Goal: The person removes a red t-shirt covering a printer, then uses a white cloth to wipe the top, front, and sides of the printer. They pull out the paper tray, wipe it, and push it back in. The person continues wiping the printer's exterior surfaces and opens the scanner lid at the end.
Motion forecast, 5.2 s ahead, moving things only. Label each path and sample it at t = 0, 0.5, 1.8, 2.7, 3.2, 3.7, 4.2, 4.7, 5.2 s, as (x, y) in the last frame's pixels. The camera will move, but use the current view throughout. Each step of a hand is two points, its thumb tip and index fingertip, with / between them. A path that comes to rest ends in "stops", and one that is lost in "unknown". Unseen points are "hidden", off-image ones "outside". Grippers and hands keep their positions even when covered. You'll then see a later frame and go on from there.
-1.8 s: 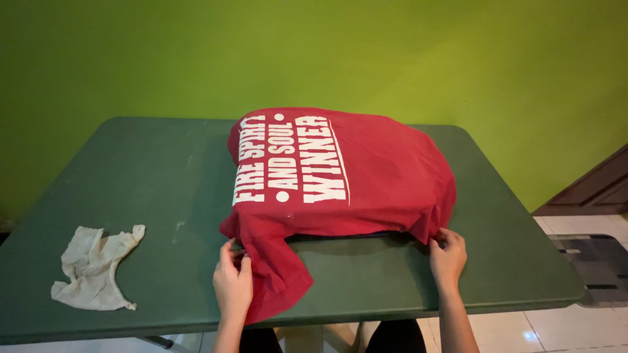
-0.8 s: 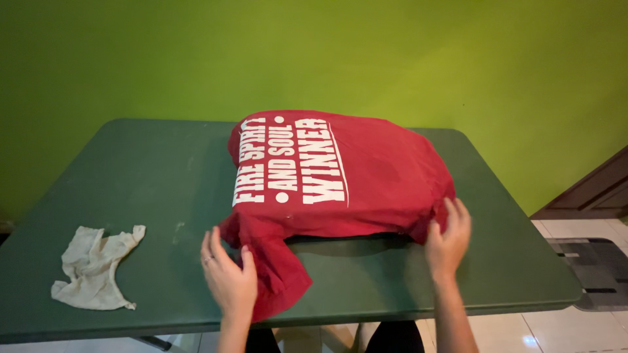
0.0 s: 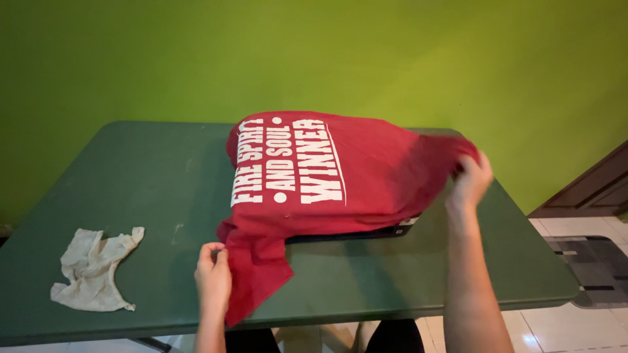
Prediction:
red t-shirt with white print: (332, 180) (289, 182) (311, 143) (312, 169) (312, 162) (321, 162) (311, 170) (310, 165) (330, 183)
left hand: (223, 251)/(223, 250) (232, 253)/(220, 247) (345, 183)/(337, 159) (311, 152)/(294, 132) (237, 154)/(234, 177) (333, 146)/(317, 147) (288, 115)/(302, 147) (303, 146)/(269, 152) (324, 154)/(310, 155)
right hand: (462, 156)/(462, 148) (301, 200)/(291, 183) (334, 212)/(331, 180) (319, 145)/(322, 131) (300, 210)/(299, 165) (316, 215)/(302, 170) (316, 160)/(312, 156) (325, 148)/(350, 136) (324, 165)/(326, 143)

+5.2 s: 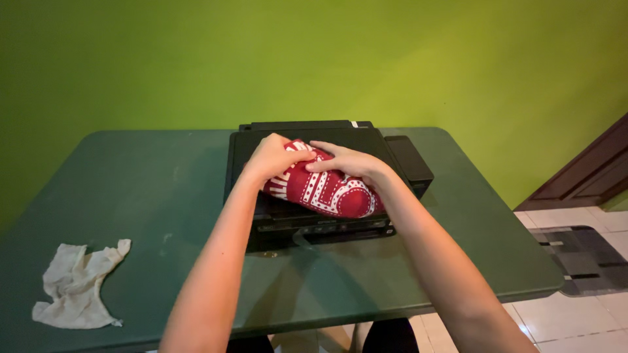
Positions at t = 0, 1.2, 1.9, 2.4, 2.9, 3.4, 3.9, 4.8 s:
red t-shirt with white print: (319, 184) (446, 211) (437, 186) stops
white cleaning cloth: (77, 286) (77, 286) (77, 286) (77, 286) (77, 286) (77, 286) (87, 278) (303, 162)
left hand: (310, 156)/(297, 157) (285, 257)/(285, 252) (308, 244)/(307, 240) (299, 203)/(295, 200) (296, 202)/(290, 198) (242, 215)/(231, 208) (116, 264)/(100, 272) (285, 134)/(287, 123)
right hand: (311, 167)/(313, 145) (458, 189)/(485, 179) (397, 213)/(399, 213) (389, 246)/(396, 234) (422, 239)/(423, 232) (342, 131)/(339, 126) (352, 135)/(357, 125) (317, 136)/(309, 122)

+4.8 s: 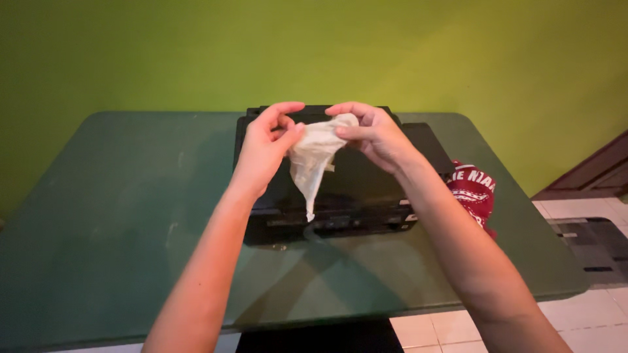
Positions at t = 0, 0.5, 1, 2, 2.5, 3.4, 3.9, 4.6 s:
white cleaning cloth: (316, 155) (346, 132) (333, 152) (334, 126) (340, 120) (324, 163) (327, 166) (327, 171)
left hand: (301, 128)/(303, 113) (318, 104)/(321, 112) (342, 105)/(340, 103) (297, 80)/(308, 87) (288, 91)/(291, 103) (297, 141)/(285, 142) (342, 177)/(337, 146) (344, 191)/(336, 155)
right hand: (338, 131)/(329, 113) (354, 122)/(345, 100) (356, 118)/(352, 112) (385, 89)/(368, 94) (413, 105)/(420, 112) (394, 136)/(390, 140) (365, 152)/(368, 151) (364, 151)/(364, 147)

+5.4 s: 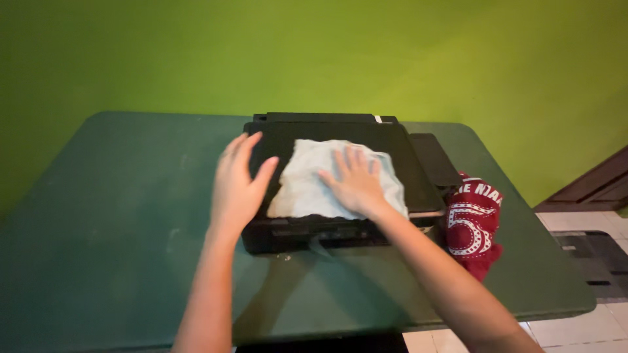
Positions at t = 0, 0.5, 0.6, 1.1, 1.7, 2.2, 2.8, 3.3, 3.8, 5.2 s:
white cleaning cloth: (334, 180) (383, 156) (382, 152) (306, 149) (284, 190) (351, 163) (315, 137) (272, 153) (270, 196) (370, 142)
left hand: (272, 163)/(254, 137) (165, 244)/(143, 228) (171, 249)/(151, 234) (192, 248)/(182, 236) (241, 195)/(225, 165) (242, 198)/(236, 170) (244, 201)/(239, 172) (218, 205)/(207, 179) (213, 211)/(202, 189) (229, 205)/(214, 188)
right hand: (322, 174)/(338, 150) (377, 149)/(393, 131) (369, 144)/(384, 127) (279, 148)/(290, 123) (256, 200)/(252, 168) (349, 155)/(352, 133) (285, 130)/(297, 113) (236, 171)/(236, 148) (244, 232)/(229, 207) (385, 137)/(393, 122)

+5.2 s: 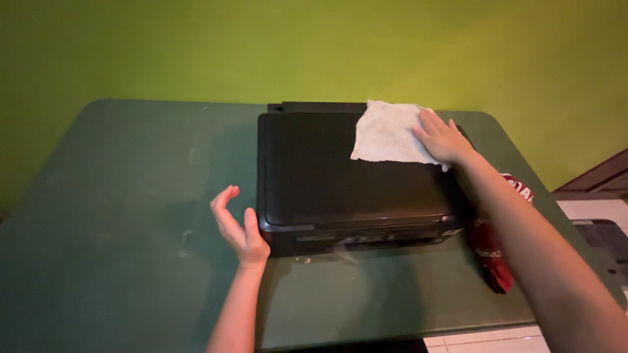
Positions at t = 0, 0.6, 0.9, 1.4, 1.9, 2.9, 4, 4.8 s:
white cleaning cloth: (397, 134) (404, 145) (425, 181) (312, 201) (377, 225) (412, 190) (430, 109) (338, 107)
right hand: (413, 128)/(421, 111) (413, 150)/(414, 125) (425, 194)/(424, 164) (284, 237)/(293, 204) (395, 253)/(383, 226) (388, 203)/(384, 168) (423, 82)/(419, 76) (327, 118)/(322, 105)

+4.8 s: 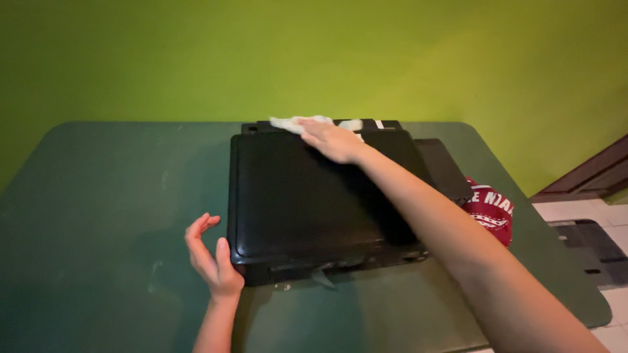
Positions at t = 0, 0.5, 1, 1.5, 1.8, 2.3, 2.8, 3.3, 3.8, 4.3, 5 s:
white cleaning cloth: (314, 125) (389, 125) (401, 138) (445, 207) (424, 235) (299, 249) (243, 266) (269, 290) (292, 295) (388, 306) (375, 278)
left hand: (223, 240)/(208, 216) (221, 239)/(207, 215) (220, 239)/(206, 215) (219, 240)/(205, 217) (220, 240)/(206, 217) (208, 245)/(200, 217) (173, 244)/(175, 216) (212, 240)/(198, 209) (222, 239)/(203, 209) (227, 238)/(208, 208) (227, 239)/(209, 209)
right hand: (303, 136)/(298, 122) (376, 129)/(376, 118) (409, 151)/(413, 133) (447, 232)/(446, 209) (404, 259)/(412, 231) (288, 283)/(284, 250) (256, 293)/(234, 272) (272, 317)/(245, 289) (298, 321)/(284, 296) (401, 297)/(397, 291) (380, 261)/(384, 259)

